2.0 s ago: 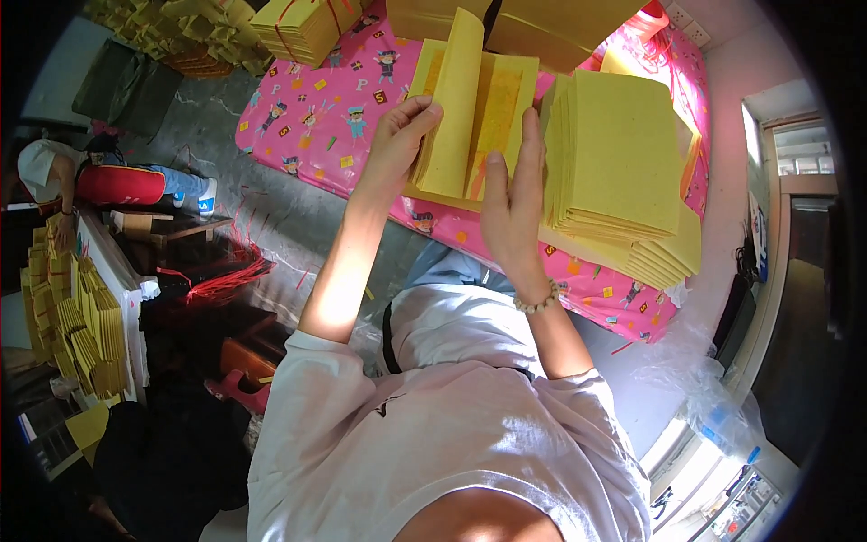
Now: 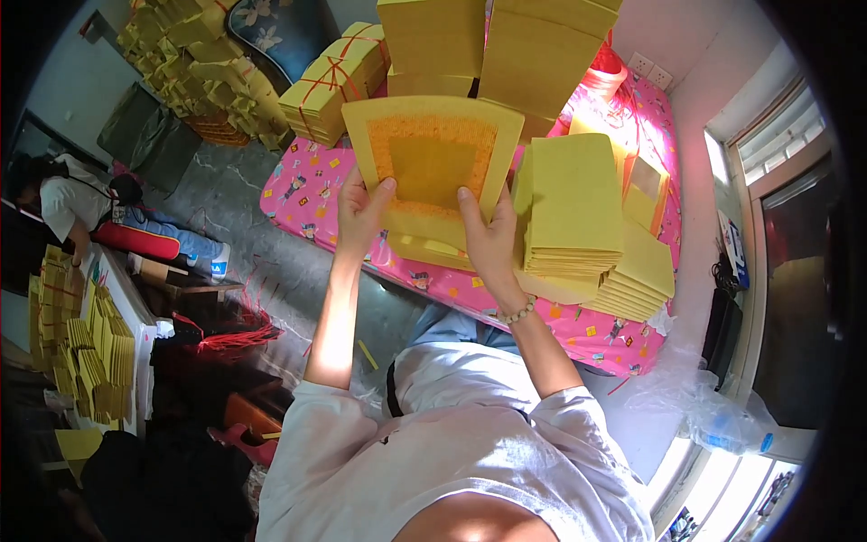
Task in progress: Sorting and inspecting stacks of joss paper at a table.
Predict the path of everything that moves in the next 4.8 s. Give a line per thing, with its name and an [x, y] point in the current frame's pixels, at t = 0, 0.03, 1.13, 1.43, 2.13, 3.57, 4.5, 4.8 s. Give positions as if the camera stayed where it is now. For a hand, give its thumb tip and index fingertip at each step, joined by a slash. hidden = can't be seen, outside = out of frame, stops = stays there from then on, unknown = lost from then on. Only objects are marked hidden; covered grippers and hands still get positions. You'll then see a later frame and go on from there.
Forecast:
sheaf of yellow joss paper with gold foil: [431, 168] [431, 167] [424, 239] [410, 239] [425, 240] [441, 203] [444, 188] [449, 203]
left hand: [391, 182]/[389, 155] [390, 181]/[387, 154] [386, 241]/[412, 228] [379, 257]/[396, 232] [411, 254]/[412, 216] [432, 193]/[434, 175] [429, 194]/[423, 158] [429, 212]/[425, 178]
right hand: [461, 192]/[471, 173] [462, 192]/[471, 172] [493, 271]/[478, 254] [479, 261]/[478, 243] [468, 258]/[472, 235] [456, 187]/[458, 178] [454, 197]/[470, 168] [456, 207]/[477, 172]

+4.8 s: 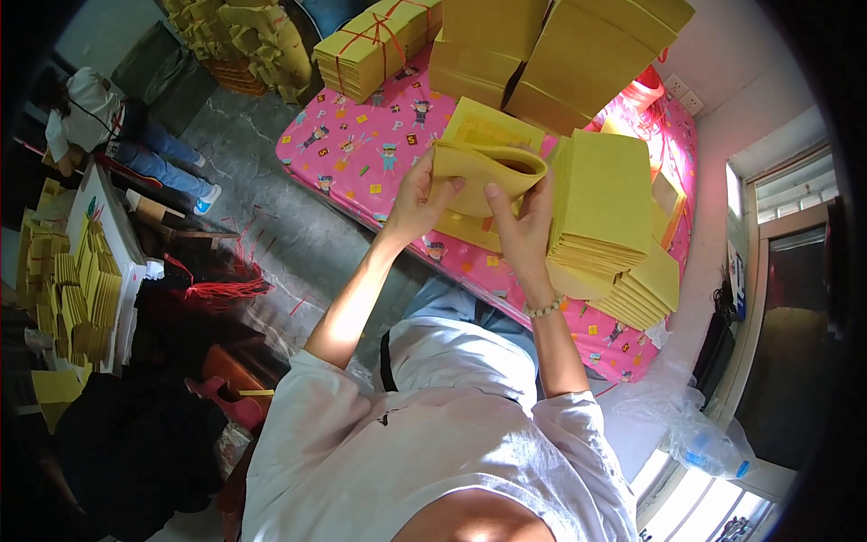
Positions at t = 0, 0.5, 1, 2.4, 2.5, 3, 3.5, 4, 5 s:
sheaf of yellow joss paper with gold foil: [485, 176] [476, 215] [473, 225] [430, 193] [424, 178] [431, 187] [456, 197] [449, 185] [460, 160]
left hand: [461, 181]/[462, 147] [451, 207]/[465, 190] [441, 222]/[466, 203] [380, 181]/[404, 163] [337, 157]/[386, 153] [388, 186]/[396, 157] [413, 178]/[416, 144] [413, 175]/[408, 135] [415, 154]/[414, 124]
right hand: [494, 181]/[521, 150] [498, 208]/[496, 198] [498, 226]/[495, 214] [490, 186]/[498, 174] [494, 177]/[500, 168] [485, 222]/[495, 198] [506, 195]/[498, 176] [495, 195]/[500, 169] [511, 168]/[513, 153]

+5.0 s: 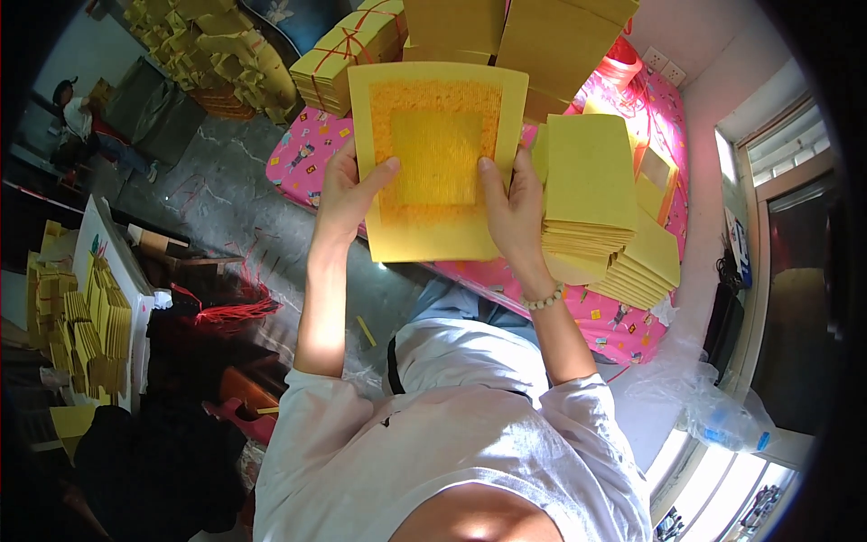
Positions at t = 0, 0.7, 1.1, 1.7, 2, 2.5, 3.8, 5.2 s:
sheaf of yellow joss paper with gold foil: [436, 160] [435, 215] [427, 206] [439, 212] [444, 154] [452, 157] [464, 155] [449, 161]
left hand: [391, 160]/[388, 131] [400, 205]/[416, 178] [383, 232]/[415, 219] [417, 231]/[427, 177] [426, 164]/[422, 130] [436, 156]/[433, 133] [447, 160]/[443, 133] [435, 164]/[425, 131]
right hand: [487, 161]/[488, 146] [504, 246]/[497, 208] [474, 247]/[478, 224] [484, 238]/[487, 216] [464, 177]/[500, 130] [465, 164]/[478, 146] [477, 175]/[492, 150] [481, 168]/[509, 129]

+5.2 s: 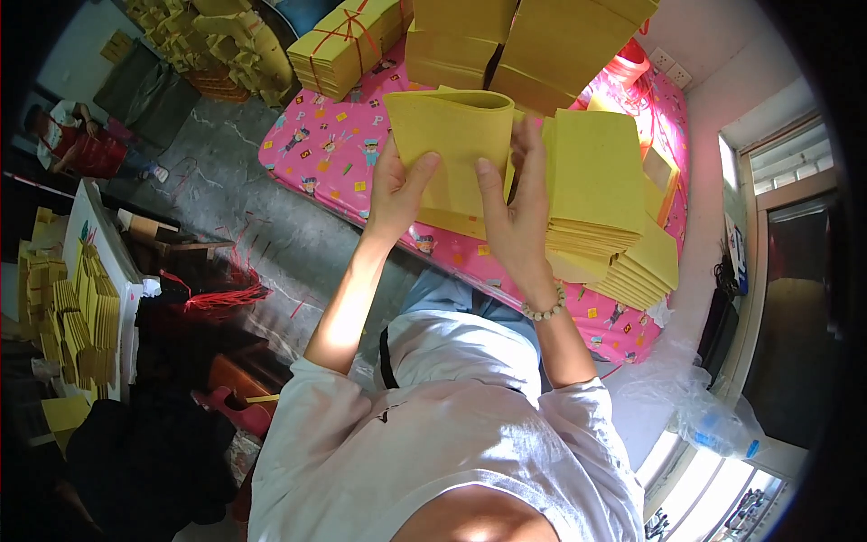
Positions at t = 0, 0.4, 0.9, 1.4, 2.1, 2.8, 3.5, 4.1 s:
sheaf of yellow joss paper with gold foil: [452, 152] [469, 169] [490, 158] [518, 151] [532, 156] [543, 183] [590, 148] [590, 168]
left hand: [437, 154]/[428, 119] [450, 164]/[445, 126] [477, 134]/[483, 115] [509, 125]/[516, 115] [518, 131]/[520, 104] [527, 158]/[525, 122] [565, 121]/[560, 123] [570, 149]/[558, 143]
right hand: [486, 161]/[517, 122] [500, 163]/[501, 150] [546, 101]/[542, 120] [574, 97]/[558, 111] [566, 187]/[553, 197] [611, 164]/[595, 179] [630, 113]/[620, 132] [622, 139]/[620, 159]

